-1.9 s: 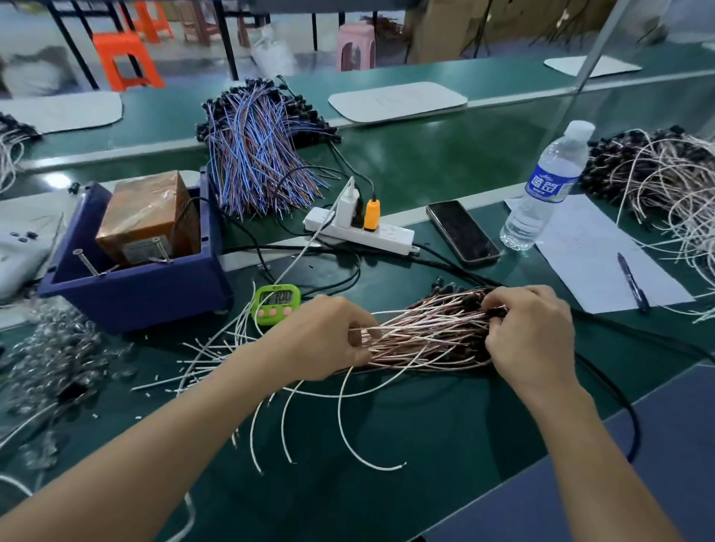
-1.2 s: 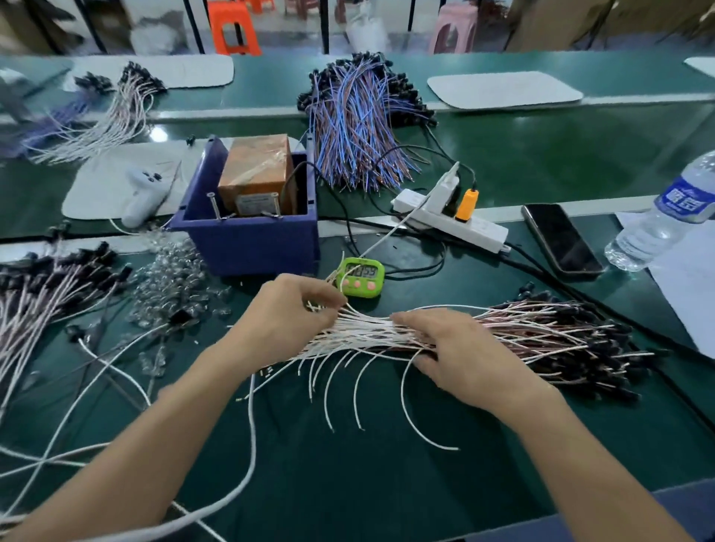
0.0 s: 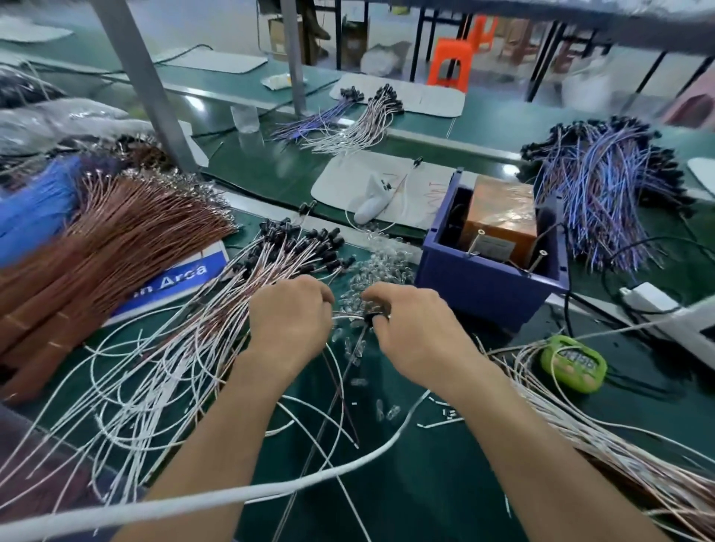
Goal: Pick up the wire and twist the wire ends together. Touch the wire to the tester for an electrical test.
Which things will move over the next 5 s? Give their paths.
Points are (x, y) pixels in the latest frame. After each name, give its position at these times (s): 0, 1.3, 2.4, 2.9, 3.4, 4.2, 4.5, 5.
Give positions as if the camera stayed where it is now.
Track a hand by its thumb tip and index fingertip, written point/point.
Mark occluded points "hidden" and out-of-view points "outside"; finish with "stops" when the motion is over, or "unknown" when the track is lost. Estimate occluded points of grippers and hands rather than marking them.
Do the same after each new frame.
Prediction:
white and brown wire pair with black socket: (346, 318) (531, 362) (544, 327) (564, 312) (682, 317) (641, 298) (546, 333) (550, 309)
left hand: (323, 292)/(331, 297) (473, 344)/(485, 340) (416, 311)/(427, 298) (458, 339)/(473, 332) (522, 358)/(539, 337) (528, 338)/(530, 317) (484, 284)/(483, 281) (446, 287)/(462, 281)
right hand: (378, 314)/(357, 293) (535, 385)/(516, 373) (608, 339)/(602, 346) (548, 347)/(542, 359) (536, 334)/(532, 343) (528, 310)/(526, 312) (506, 318)/(504, 317) (525, 313)/(522, 312)

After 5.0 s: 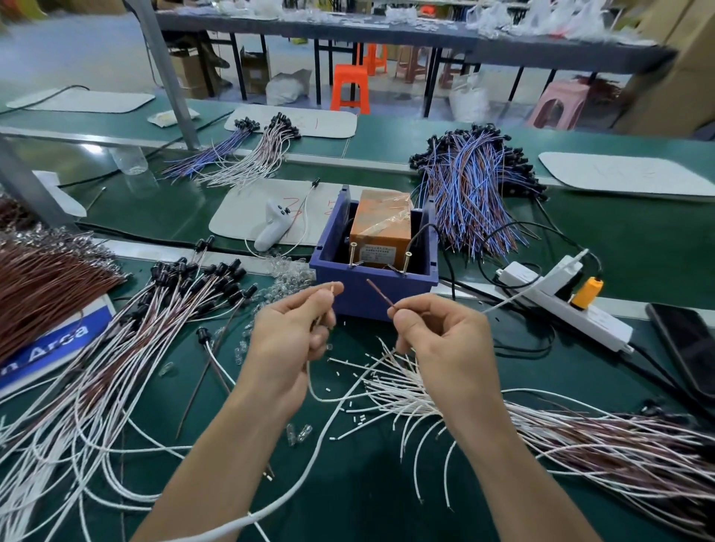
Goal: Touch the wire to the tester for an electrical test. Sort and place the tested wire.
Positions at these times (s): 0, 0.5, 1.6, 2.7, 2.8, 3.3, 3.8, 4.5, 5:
bundle of white and brown wires with black sockets: (570, 438) (570, 438) (570, 438) (570, 438) (570, 438) (569, 441) (655, 464) (643, 462) (658, 459)
white and brown wire pair with black socket: (385, 307) (420, 295) (421, 274) (711, 384) (678, 395) (550, 397) hidden hidden hidden
left hand: (331, 300)/(343, 292) (329, 270)/(327, 279) (337, 272)/(343, 269) (607, 386)/(647, 404) (585, 395)/(615, 413) (441, 347)/(433, 350) (653, 471)/(666, 417) (592, 459)/(620, 420) (563, 435)/(618, 421)
right hand: (397, 311)/(389, 311) (432, 291)/(434, 298) (428, 269)/(427, 274) outside (709, 423)/(700, 435) (623, 476)/(596, 426) outside/(710, 472) (624, 488)/(621, 407) (673, 470)/(632, 431)

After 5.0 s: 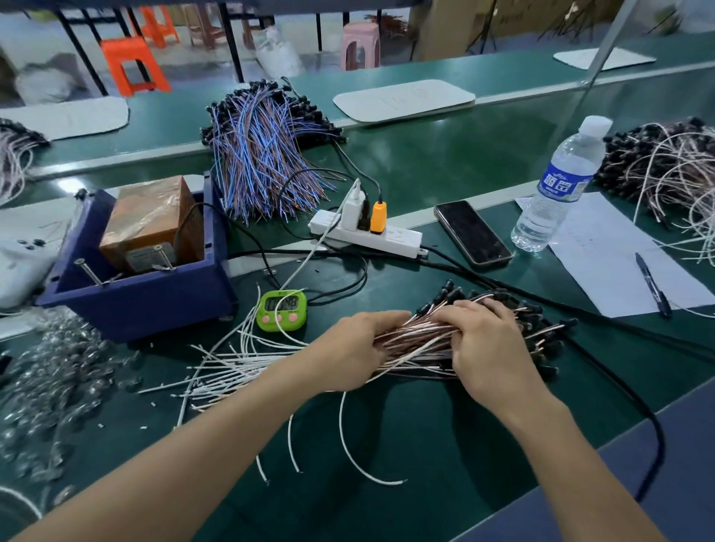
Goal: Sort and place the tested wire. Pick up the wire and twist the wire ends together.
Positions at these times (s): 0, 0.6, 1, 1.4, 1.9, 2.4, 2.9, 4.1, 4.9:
bundle of white and brown wires with black sockets: (408, 344) (353, 363) stops
white and brown wire pair with black socket: hidden hidden hidden hidden outside (55, 367) (130, 363) (200, 372) (184, 367)
left hand: (380, 350)/(415, 317) (165, 358)/(180, 348) outside outside outside outside outside (192, 377)/(197, 373) (158, 363)/(161, 365)
right hand: (458, 335)/(428, 320) (210, 344)/(172, 346) (38, 392)/outside outside outside (139, 263)/(80, 278) (279, 302)/(255, 311) (221, 371)/(164, 330) (200, 360)/(197, 368)

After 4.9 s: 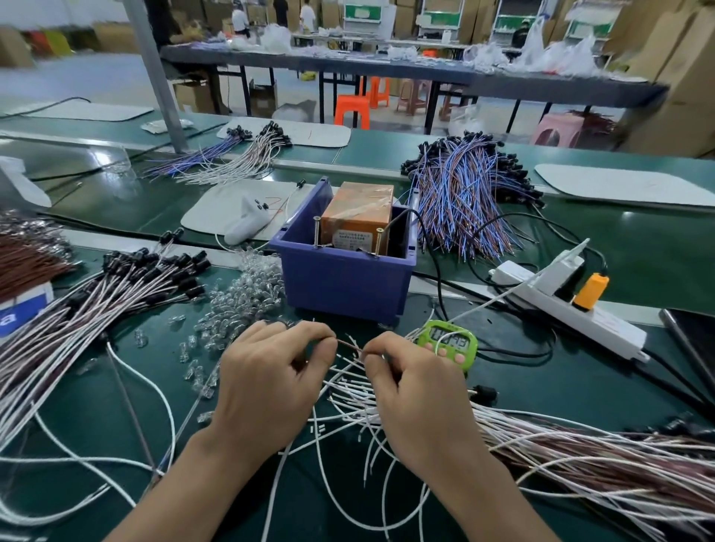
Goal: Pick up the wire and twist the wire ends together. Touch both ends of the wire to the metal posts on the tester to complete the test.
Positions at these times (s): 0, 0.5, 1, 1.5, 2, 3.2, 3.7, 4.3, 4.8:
white and brown wire pair with black socket: (351, 352) (352, 366) (358, 352) (379, 338) (374, 348) (333, 351) (382, 254) (391, 258) (396, 246)
left hand: (335, 336)/(332, 340) (321, 334)/(329, 312) (333, 331)/(344, 323) (334, 330)/(338, 313) (320, 329)/(324, 338) (312, 302)/(335, 318) (279, 261)/(298, 281) (286, 270)/(296, 304) (289, 262)/(302, 290)
right hand: (367, 353)/(361, 360) (327, 397)/(329, 370) (364, 357)/(359, 352) (405, 353)/(396, 346) (395, 350)/(386, 359) (378, 341)/(375, 328) (400, 242)/(398, 265) (406, 250)/(404, 271) (407, 243)/(408, 258)

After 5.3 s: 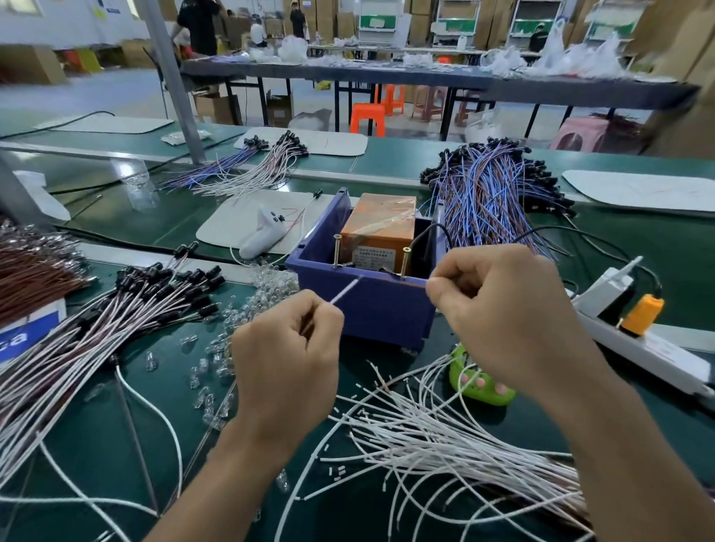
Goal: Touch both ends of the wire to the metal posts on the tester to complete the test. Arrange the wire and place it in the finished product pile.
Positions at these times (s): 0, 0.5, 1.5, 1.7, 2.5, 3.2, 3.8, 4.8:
bundle of white and brown wires with black sockets: (547, 478) (547, 478) (547, 478) (547, 478) (577, 478) (341, 467) stops
white and brown wire pair with black socket: (419, 282) (402, 345) (508, 402) (560, 435) hidden hidden hidden hidden
left hand: (321, 307)/(322, 344) (418, 328)/(440, 319) (345, 297)/(352, 321) (369, 329)/(354, 360) (606, 541)/(621, 431) (464, 428)/(479, 384) (142, 344)/(89, 306) (106, 333)/(111, 315)
right hand: (429, 277)/(434, 304) (431, 315)/(432, 354) outside outside outside/(605, 450) (483, 466)/(451, 394) (163, 331)/(145, 291) (150, 298)/(133, 303)

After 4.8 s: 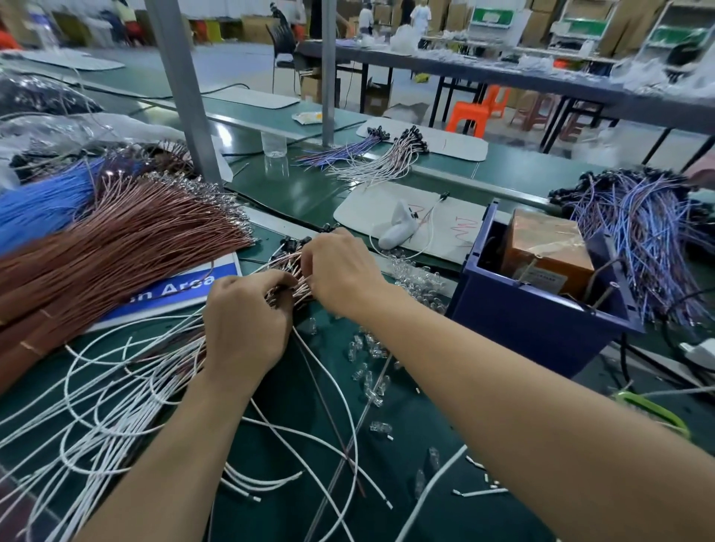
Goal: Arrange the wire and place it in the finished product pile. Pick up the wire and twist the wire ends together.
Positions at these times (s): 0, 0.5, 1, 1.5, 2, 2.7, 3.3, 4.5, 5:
white and brown wire pair with black socket: (297, 285) (316, 293) (400, 317) (622, 457) (637, 438) (576, 416) (628, 408) (627, 400) (655, 404)
left hand: (282, 293)/(290, 278) (307, 298)/(310, 297) (295, 325)/(309, 311) (552, 391)/(567, 370) (569, 434)/(594, 427) (569, 397)/(558, 402) (603, 428)/(592, 410) (617, 454)/(592, 461) (611, 417)/(572, 419)
right hand: (320, 270)/(305, 271) (337, 287)/(332, 295) (521, 315)/(516, 348) (682, 493)/(686, 517) (714, 468)/outside (581, 446)/(576, 427) (659, 408)/(675, 449) (664, 406)/(647, 411) (699, 420)/(691, 461)

